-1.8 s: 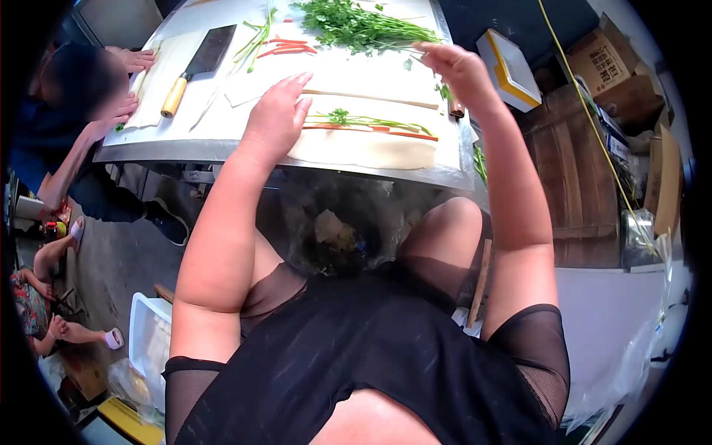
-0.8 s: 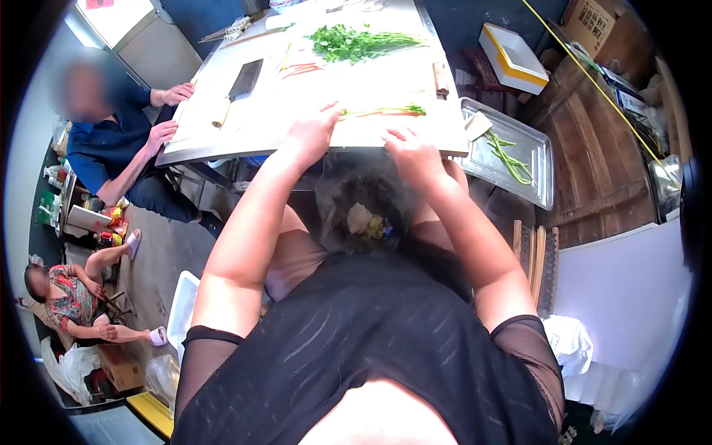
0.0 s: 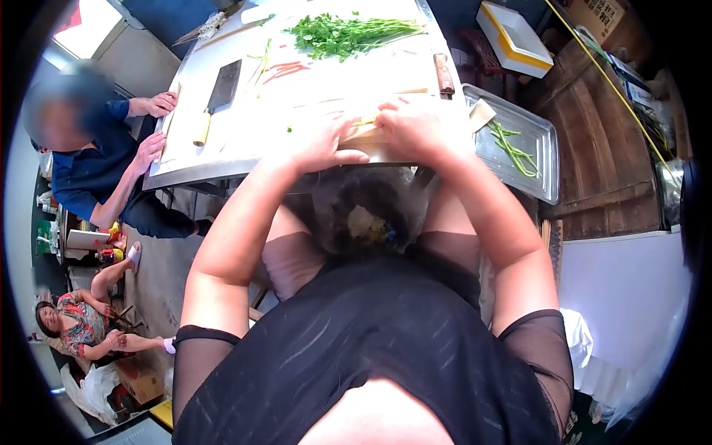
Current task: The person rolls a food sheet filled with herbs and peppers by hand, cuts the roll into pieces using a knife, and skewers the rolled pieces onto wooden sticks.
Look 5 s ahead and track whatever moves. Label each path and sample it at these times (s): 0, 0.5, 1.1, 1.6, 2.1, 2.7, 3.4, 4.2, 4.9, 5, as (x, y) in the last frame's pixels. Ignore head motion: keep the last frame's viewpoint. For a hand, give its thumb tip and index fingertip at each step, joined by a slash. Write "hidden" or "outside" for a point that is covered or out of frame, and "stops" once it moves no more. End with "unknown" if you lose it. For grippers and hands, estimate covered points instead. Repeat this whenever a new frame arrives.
pale tofu sheet roll: (365, 125) (366, 116) (364, 114) (358, 122) (359, 130) (362, 139) (360, 134) (361, 136) (358, 110) (357, 108)
left hand: (361, 151)/(359, 122) (350, 113)/(350, 104) (350, 109)/(352, 95) (332, 143)/(342, 119) (335, 150)/(339, 134) (335, 151)/(333, 142) (332, 149)/(325, 142) (340, 162)/(318, 128) (327, 102)/(323, 91) (322, 107)/(323, 99)
right hand: (386, 127)/(379, 123) (385, 100)/(378, 98) (384, 108)/(381, 101) (383, 133)/(372, 121) (378, 143)/(373, 133) (388, 150)/(386, 142) (395, 140)/(389, 132) (380, 163)/(397, 124) (385, 103)/(388, 94) (389, 108)/(391, 99)

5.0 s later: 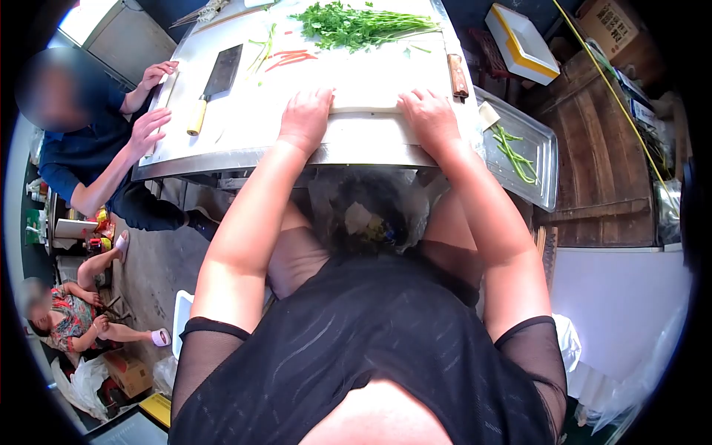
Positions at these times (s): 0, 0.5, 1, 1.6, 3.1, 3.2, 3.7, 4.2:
pale tofu sheet roll: (365, 103) (373, 90) (344, 99) (356, 98) (349, 104) stops
knife with brown wooden handle: (454, 58) (454, 58) (454, 58) (447, 51) (371, 136) (370, 136) (367, 134) (380, 156)
left hand: (330, 100)/(331, 92) (344, 104)/(340, 77) (311, 114)/(310, 95) (352, 119)/(346, 95) (351, 118)/(349, 98) (351, 118)/(349, 98) (348, 119)/(352, 99) (349, 122)/(369, 102)
right hand: (401, 107)/(404, 98) (399, 104)/(408, 71) (379, 102)/(374, 82) (424, 68)/(434, 52) (372, 167)/(374, 131) (371, 168)/(373, 132) (361, 156)/(367, 128) (389, 187)/(385, 157)

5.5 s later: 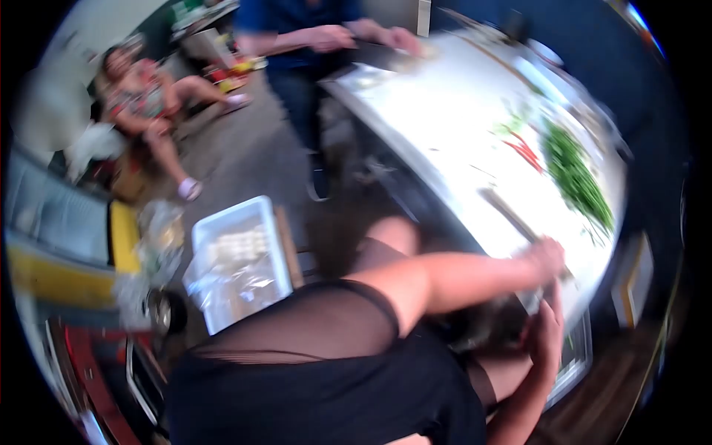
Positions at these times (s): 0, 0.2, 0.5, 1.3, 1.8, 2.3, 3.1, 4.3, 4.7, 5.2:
knife with brown wooden handle: (551, 300) (547, 293) (566, 316) (586, 311) (596, 291) (572, 288) (573, 258) (534, 243) (542, 241) (542, 268)
left hand: (547, 273)/(552, 263) (551, 272)/(552, 263) (550, 267)/(557, 264) (548, 266)/(566, 264) (545, 265)/(574, 239) (536, 248)/(550, 238) (533, 252)/(549, 240) (509, 219)/(516, 203) (506, 218)/(512, 203) (516, 225)/(531, 209)
right hand: (544, 304)/(552, 281) (548, 303)/(557, 280) (540, 352)/(551, 329) (550, 319)/(561, 296) (563, 292)/(574, 271) (531, 295)/(543, 275) (544, 271)/(552, 253) (507, 263)/(515, 244) (503, 258)/(517, 234) (510, 281)/(523, 261)

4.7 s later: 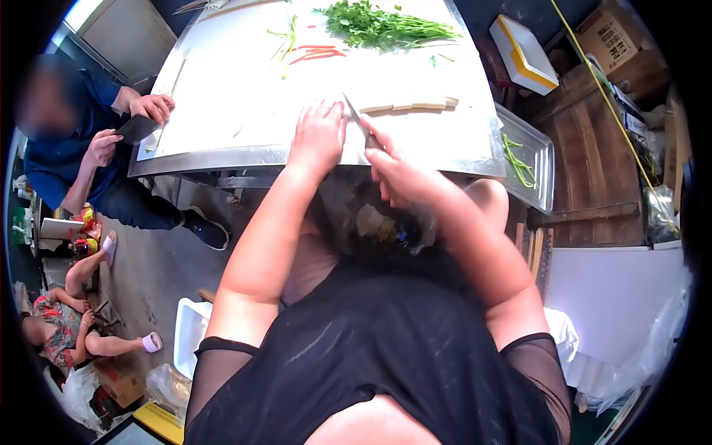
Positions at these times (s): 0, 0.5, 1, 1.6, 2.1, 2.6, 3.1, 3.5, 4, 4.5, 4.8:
knife with brown wooden handle: (363, 125) (389, 138) (383, 128) (349, 139) (342, 138) (439, 117) (468, 88) stops
small cut tofu roll piece: (452, 102) (452, 102) (452, 102) (452, 102) (452, 102) (452, 102) (452, 102) (452, 101) (465, 131) (476, 137) (474, 144)
left hand: (345, 120)/(339, 103) (358, 116)/(358, 91) (365, 123)/(364, 105) (326, 133)/(304, 89) (322, 126)/(320, 115) (321, 124)/(318, 112) (297, 182)/(288, 157) (334, 185)/(336, 162) (440, 149)/(449, 133) (457, 136)/(460, 129) (460, 150)/(461, 140)
right hand: (369, 157)/(364, 124) (397, 168)/(394, 137) (391, 148)/(384, 125) (360, 172)/(356, 138) (348, 164)/(346, 135) (433, 131)/(434, 107) (472, 91)/(481, 89) (455, 102)/(450, 94) (463, 133)/(466, 125) (487, 139)/(482, 121) (477, 145)/(476, 123)

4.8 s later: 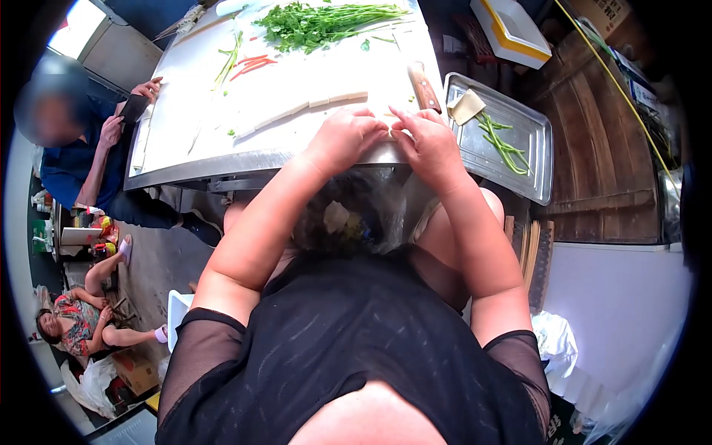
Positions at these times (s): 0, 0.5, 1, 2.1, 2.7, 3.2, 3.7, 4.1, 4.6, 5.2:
small cut tofu roll piece: (390, 130) (391, 142) (386, 131) (384, 138) (396, 130) (383, 137) (379, 119) (360, 103) (388, 194) (366, 235)
left hand: (383, 139)/(383, 127) (379, 148)/(380, 141) (382, 134)/(377, 129) (382, 148)/(381, 135) (388, 136)/(383, 127) (381, 149)/(377, 131) (375, 122)/(373, 117) (352, 125)/(358, 98) (373, 200)/(378, 187) (353, 239)/(353, 224)
right hand: (401, 130)/(393, 105) (398, 148)/(391, 112) (392, 143)/(396, 136) (394, 148)/(396, 143) (398, 136)/(400, 124) (392, 138)/(390, 133) (390, 127)/(390, 121) (379, 111)/(374, 96) (412, 174)/(399, 165) (512, 274)/(516, 276)

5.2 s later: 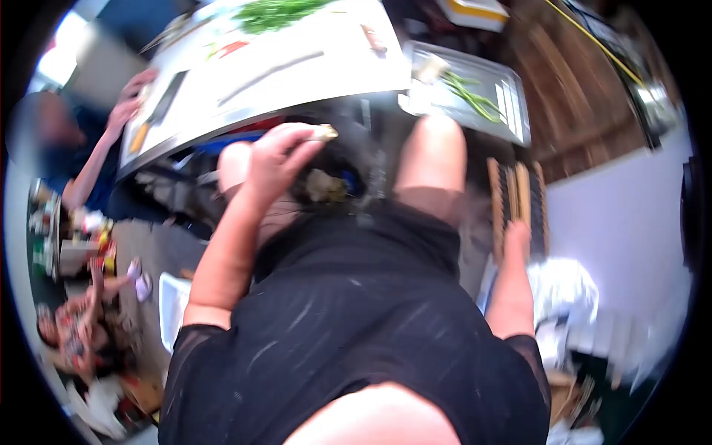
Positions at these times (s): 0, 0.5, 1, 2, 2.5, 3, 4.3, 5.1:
small cut tofu roll piece: (325, 132) (284, 80) (295, 79) (295, 79) (341, 42) hidden (332, 38) (332, 38)
small cut tofu roll piece: (313, 55) (313, 55) (313, 55) (313, 55) (317, 53) (321, 52) (328, 79) (331, 90)
thin wooden skewer: hidden (504, 163) (327, 107) (327, 106) (353, 50) (343, 62) stops
left hand: (316, 145)/(314, 132) (294, 81)/(289, 78) (301, 82)/(298, 78) (301, 84)/(297, 79) (350, 47)/(346, 42) (318, 60)/(322, 52) (320, 74)/(319, 67) (318, 85)/(317, 82)
right hand: (508, 222)/(512, 224) (510, 176)/(510, 176) (362, 137)/(355, 123) (354, 137)/(348, 124) (371, 73)/(370, 68) (325, 39)/(321, 37) (330, 62)/(319, 49) (331, 84)/(329, 77)

